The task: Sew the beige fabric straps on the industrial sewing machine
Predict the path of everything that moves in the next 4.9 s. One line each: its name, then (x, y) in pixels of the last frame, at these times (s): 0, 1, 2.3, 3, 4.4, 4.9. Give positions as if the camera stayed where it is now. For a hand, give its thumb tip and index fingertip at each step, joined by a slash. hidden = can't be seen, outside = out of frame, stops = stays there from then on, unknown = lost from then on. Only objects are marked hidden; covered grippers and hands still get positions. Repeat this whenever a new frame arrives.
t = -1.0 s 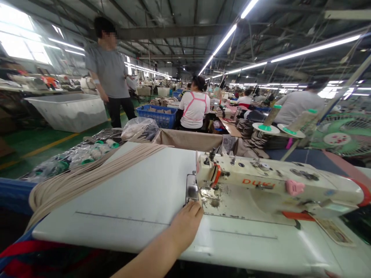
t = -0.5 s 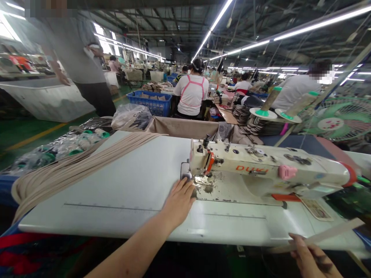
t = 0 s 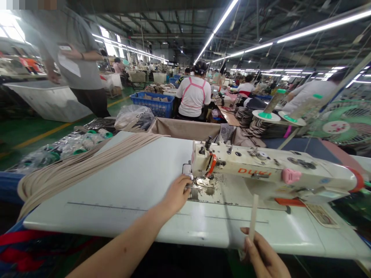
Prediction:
beige fabric strap: (192, 156) (193, 149) (175, 154) (151, 173) hidden hidden
beige fabric strap: (252, 226) (197, 203) (197, 195) (197, 195) (192, 189) (192, 187)
small dark thread snips: hidden hidden (201, 200) (177, 193) hidden hidden
left hand: (188, 188)/(192, 184) (193, 168)/(194, 158) (179, 165)/(179, 169) (160, 193)/(158, 192) unknown
right hand: (244, 241)/(241, 230) (199, 208)/(196, 197) (199, 204)/(197, 199) (178, 187)/(173, 196) (199, 209)/(198, 194) (200, 210)/(198, 195)

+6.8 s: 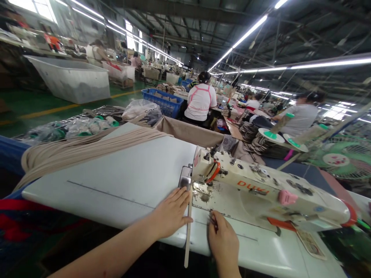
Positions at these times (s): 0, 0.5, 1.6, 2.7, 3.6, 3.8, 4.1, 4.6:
beige fabric strap: (190, 210) (190, 195) (193, 175) (192, 162) (173, 164) (172, 170) (174, 177) hidden
left hand: (193, 219)/(194, 194) (193, 219)/(192, 195) (192, 203)/(192, 187) (193, 179)/(197, 175) (184, 187)/(185, 189) (186, 194)/(187, 193) (192, 203)/(192, 196) unknown

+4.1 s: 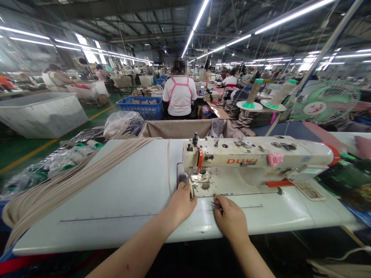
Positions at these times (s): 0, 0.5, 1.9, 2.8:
beige fabric strap: (169, 178) hidden (190, 221) (194, 218)
beige fabric strap: hidden hidden (348, 257) (332, 270)
right hand: (221, 206)/(216, 198) (222, 207)/(216, 198) (327, 254)/(335, 260) (298, 257)/(297, 263)

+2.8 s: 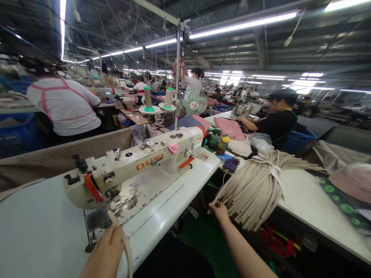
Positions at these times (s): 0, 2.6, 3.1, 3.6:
beige fabric strap: (127, 247) (116, 215) (105, 211) (92, 195)
beige fabric strap: (221, 193) hidden hidden (180, 186)
left hand: (120, 234)/(123, 228) (116, 240)/(127, 219) (115, 235)/(122, 225) (99, 240)/(114, 217)

